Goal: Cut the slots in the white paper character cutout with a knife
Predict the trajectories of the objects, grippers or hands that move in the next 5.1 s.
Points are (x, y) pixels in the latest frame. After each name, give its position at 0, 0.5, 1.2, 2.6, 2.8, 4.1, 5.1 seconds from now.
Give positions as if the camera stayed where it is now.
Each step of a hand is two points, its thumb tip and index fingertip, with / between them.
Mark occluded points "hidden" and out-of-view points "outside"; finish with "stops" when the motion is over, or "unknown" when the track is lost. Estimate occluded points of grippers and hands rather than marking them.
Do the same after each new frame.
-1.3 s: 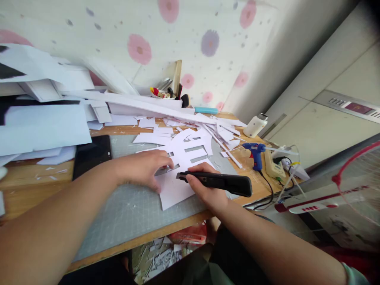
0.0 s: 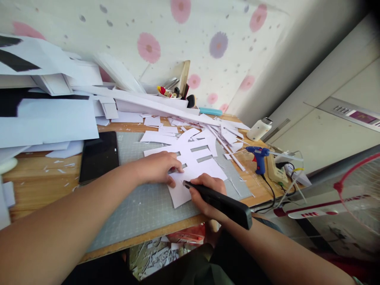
black utility knife: (217, 202) (219, 207) (218, 201) (201, 174) (199, 172) (280, 192) (287, 184)
right hand: (191, 190)/(191, 188) (192, 193)/(192, 192) (191, 191)/(192, 190) (185, 177)/(185, 179) (181, 177)/(184, 179) (246, 177)/(242, 174) (254, 169)/(248, 168)

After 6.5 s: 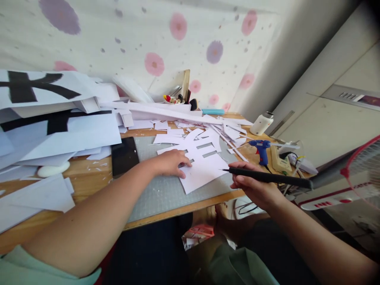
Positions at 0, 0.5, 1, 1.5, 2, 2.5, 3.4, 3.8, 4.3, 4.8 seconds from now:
black utility knife: (267, 177) (232, 157) (228, 151) (226, 155) (213, 147) (211, 148) stops
right hand: (236, 177)/(230, 167) (212, 162)/(215, 164) (208, 155)/(213, 158) (209, 160)/(204, 156) (196, 152)/(202, 156) (194, 155)/(200, 157) stops

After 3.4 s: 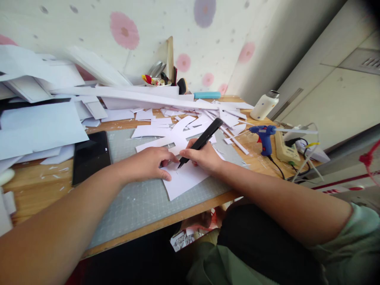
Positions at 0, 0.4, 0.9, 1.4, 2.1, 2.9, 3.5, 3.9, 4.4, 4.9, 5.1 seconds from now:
black utility knife: (201, 142) (201, 142) (199, 141) (199, 141) (203, 141) (212, 140) (222, 136) (228, 133) (231, 132) (240, 136) (239, 158)
left hand: (171, 177)/(173, 168) (171, 177)/(172, 168) (171, 177)/(170, 170) (171, 178)/(173, 170) (170, 178)/(176, 167) (171, 177)/(177, 166) (171, 177)/(175, 166) (172, 177)/(175, 166) (170, 177)/(174, 167) (165, 186)/(178, 164) (168, 189)/(178, 166)
right hand: (179, 152)/(188, 154) (179, 153)/(189, 155) (179, 154)/(186, 155) (180, 153)/(188, 153) (182, 151)/(192, 151) (190, 148)/(200, 148) (201, 144)/(212, 145) (209, 139)/(217, 138) (213, 138)/(221, 134) (213, 138)/(220, 145) (205, 157)/(209, 154)

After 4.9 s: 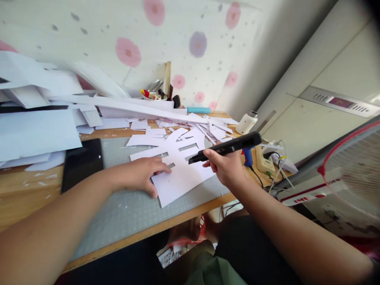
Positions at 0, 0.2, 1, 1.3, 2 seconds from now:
black utility knife: (224, 148) (223, 167) (207, 187) (208, 187) (207, 201)
right hand: (202, 150)/(208, 155) (196, 166)/(199, 163) (183, 181)/(185, 180) (183, 181)/(184, 179) (182, 191)/(182, 192)

